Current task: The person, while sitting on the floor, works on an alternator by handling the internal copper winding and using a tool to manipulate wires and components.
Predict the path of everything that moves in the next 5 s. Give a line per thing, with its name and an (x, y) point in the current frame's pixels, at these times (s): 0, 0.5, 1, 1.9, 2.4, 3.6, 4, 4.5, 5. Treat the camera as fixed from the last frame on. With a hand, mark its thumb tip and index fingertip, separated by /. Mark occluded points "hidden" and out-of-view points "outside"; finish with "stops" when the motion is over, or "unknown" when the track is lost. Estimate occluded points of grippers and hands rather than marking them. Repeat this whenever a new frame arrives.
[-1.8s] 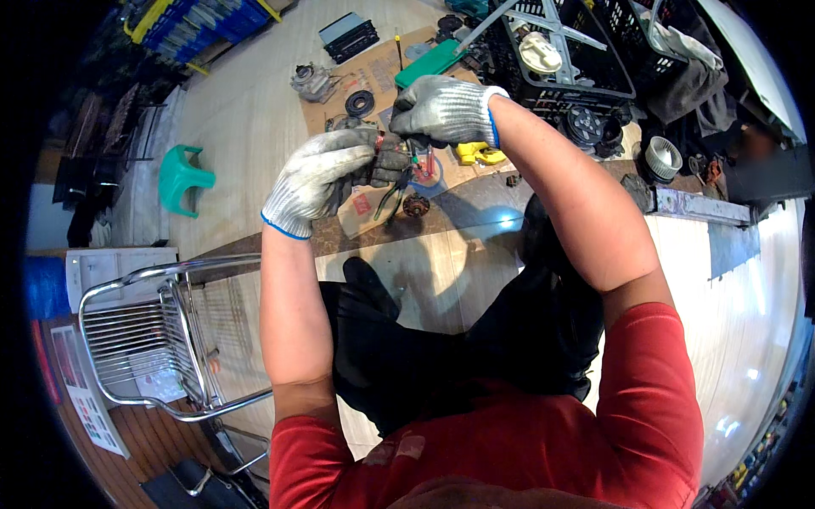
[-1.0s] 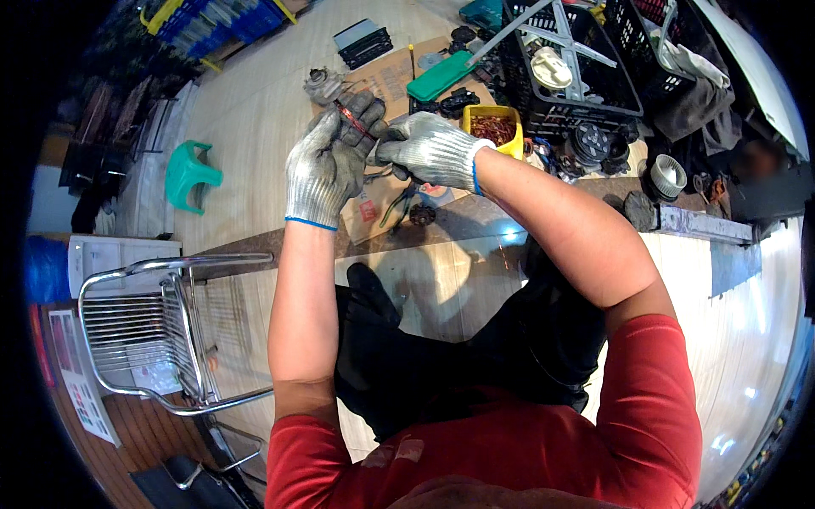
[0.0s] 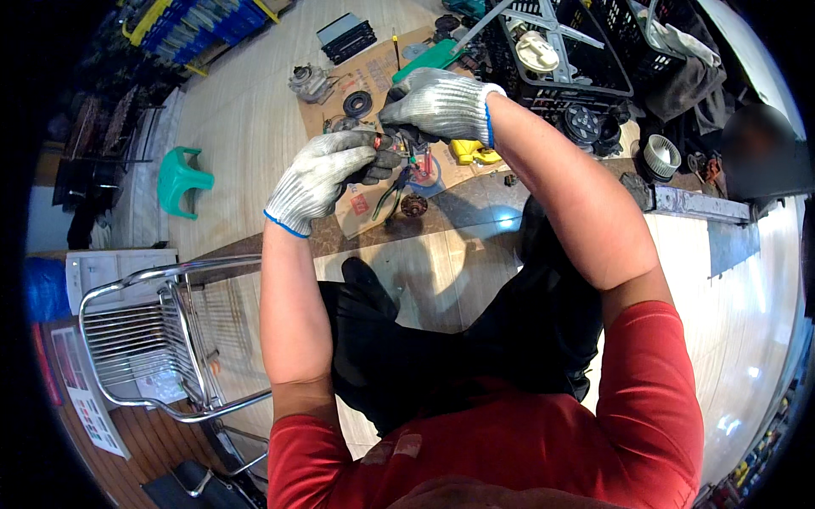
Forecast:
coiled copper wire bundle: (377, 143) (345, 114) (329, 121) (375, 151) (350, 113) (374, 139) (347, 111) (329, 121) (367, 141)
left hand: (366, 149)/(375, 143) (324, 109)/(348, 94) (298, 105)/(323, 85) (355, 140)/(371, 139) (311, 101)/(345, 88) (346, 123)/(367, 130) (296, 99)/(342, 83) (277, 106)/(326, 83) (341, 125)/(361, 122)
right hand: (380, 124)/(401, 126) (364, 135)/(387, 146) (370, 148)/(385, 152) (390, 126)/(407, 125) (367, 149)/(381, 155) (382, 118)/(403, 125) (369, 145)/(389, 150) (372, 145)/(394, 149) (391, 108)/(409, 116)

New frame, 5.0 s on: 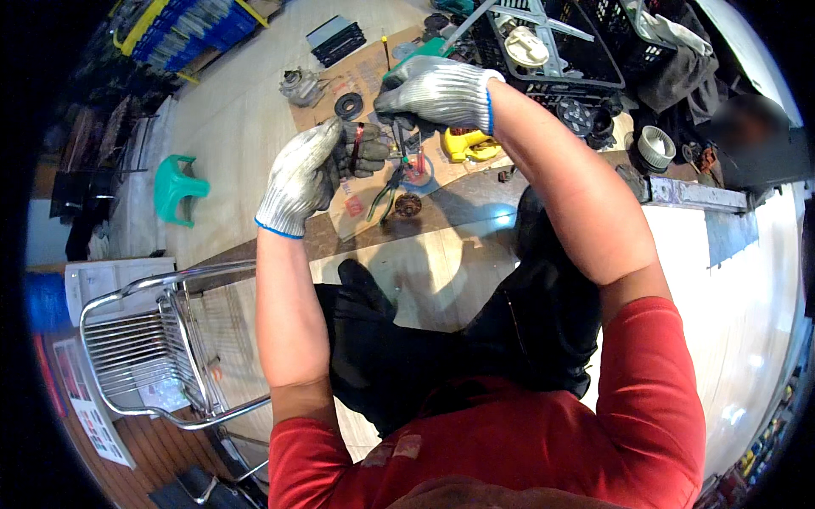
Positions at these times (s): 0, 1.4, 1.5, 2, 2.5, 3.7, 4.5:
coiled copper wire bundle: (357, 143) (318, 137) (317, 111) (366, 135) (331, 114) (357, 127) (293, 125)
left hand: (329, 127)/(350, 124) (291, 102)/(323, 90) (299, 111)/(332, 101) (343, 134)/(354, 125) (303, 105)/(325, 88) (335, 125)/(346, 116) (255, 112)/(277, 94)
right hand: (379, 109)/(398, 116) (374, 146)/(396, 150) (375, 134)/(393, 139) (374, 116)/(390, 120) (355, 144)/(369, 145) (371, 114)/(386, 108) (367, 160)/(383, 168)

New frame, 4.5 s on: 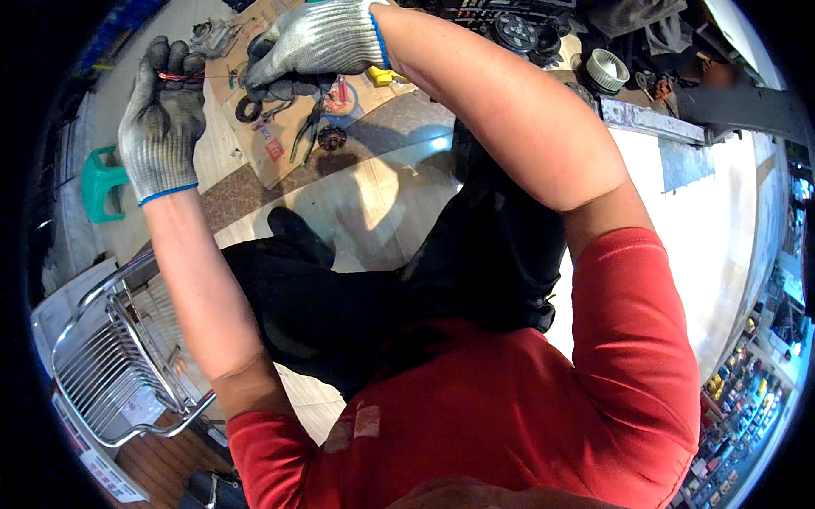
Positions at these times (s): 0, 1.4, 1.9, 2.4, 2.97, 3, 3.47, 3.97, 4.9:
coiled copper wire bundle: (178, 78) (195, 94) (182, 109) (215, 86) (228, 64) (229, 63) (239, 47) (224, 53) (239, 55)
left hand: (137, 77)/(159, 49) (189, 97)/(204, 99) (167, 120)/(189, 114) (202, 89)/(222, 93) (219, 63)/(221, 61) (221, 62)/(222, 57) (232, 62)/(229, 33) (226, 67)/(225, 60) (245, 65)/(260, 66)
right hand: (257, 92)/(278, 98) (275, 16)/(261, 3) outside (232, 89)/(242, 85) (240, 83)/(252, 73) (243, 83)/(254, 71) (245, 51)/(262, 45) (246, 55)/(245, 51) (231, 31)/(239, 44)

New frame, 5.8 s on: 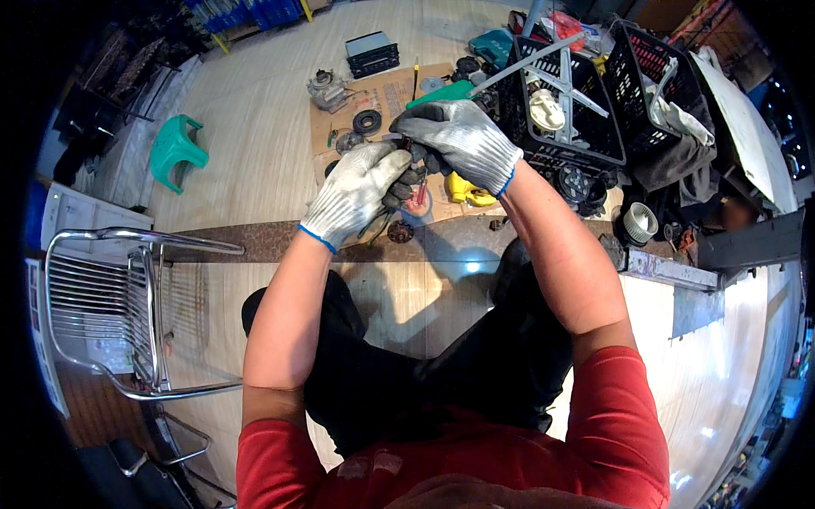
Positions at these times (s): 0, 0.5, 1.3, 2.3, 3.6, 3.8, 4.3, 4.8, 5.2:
coiled copper wire bundle: (406, 144) (408, 130) (413, 136) (422, 133) (423, 129) (422, 128) (409, 134) stops
left hand: (408, 155)/(409, 164) (403, 149)/(406, 158) (410, 149)/(413, 164) (417, 154)/(420, 165) (414, 149)/(415, 156) (417, 146)/(421, 159) (407, 145)/(409, 156) (403, 145)/(399, 151) (391, 134)/(407, 146)
right hand: (404, 128)/(400, 131) (425, 98)/(409, 114) (411, 116)/(411, 127) (427, 108)/(422, 114) (426, 95)/(421, 104) (423, 91)/(421, 114) (414, 107)/(407, 114) (407, 122)/(421, 128) (426, 105)/(435, 120)

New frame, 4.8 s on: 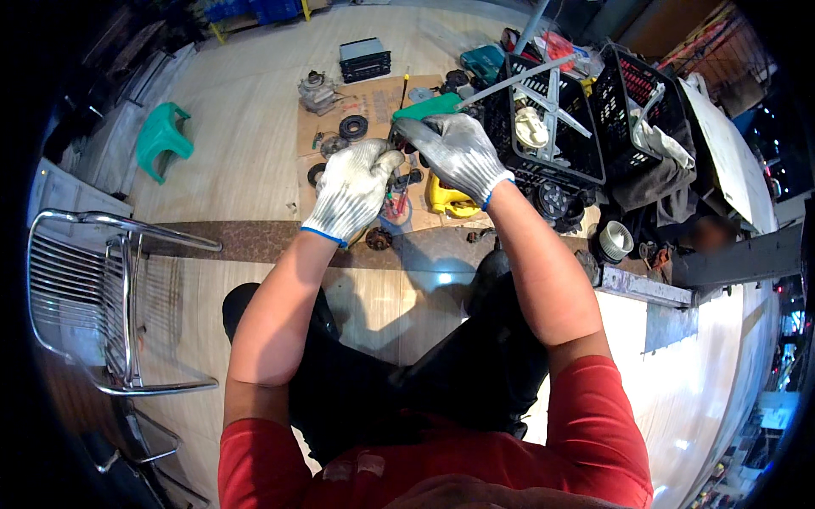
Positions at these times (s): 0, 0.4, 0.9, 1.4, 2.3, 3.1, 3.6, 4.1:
coiled copper wire bundle: (399, 144) (404, 143) (409, 143) (411, 130) (376, 128) (380, 136) (392, 174) (394, 172)
left hand: (393, 152)/(388, 158) (382, 140)/(395, 153) (401, 156)/(402, 167) (374, 136)/(377, 104) (364, 144)/(359, 131) (370, 148)/(363, 140) (373, 181)/(379, 164) (367, 181)/(385, 165)
right hand: (399, 129)/(411, 136) (418, 114)/(425, 130) (414, 123)/(421, 126) (433, 103)/(433, 122) (414, 112)/(392, 130) (405, 149)/(405, 155) (413, 153)/(416, 158) (403, 149)/(416, 147)

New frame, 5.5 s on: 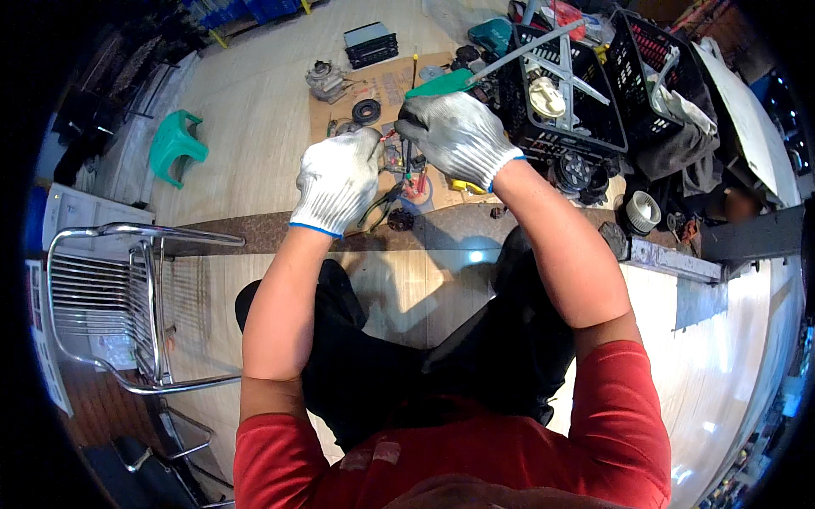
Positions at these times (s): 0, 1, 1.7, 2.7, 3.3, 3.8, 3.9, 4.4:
coiled copper wire bundle: (387, 135) (383, 129) (404, 126) (402, 123) hidden hidden hidden (386, 108)
left hand: (379, 147)/(371, 145) (376, 142)/(368, 136) (400, 135)/(388, 139) (393, 138)/(384, 129) (363, 132)/(379, 136) (385, 129)/(391, 127) (397, 132)/(389, 124) (383, 124)/(373, 124)
right hand: (401, 126)/(411, 123) (399, 137)/(397, 115) (422, 125)/(415, 118) (414, 111)/(419, 110) (388, 121)/(390, 110) (393, 110)/(409, 112) (397, 113)/(410, 116) (410, 119)/(411, 115)

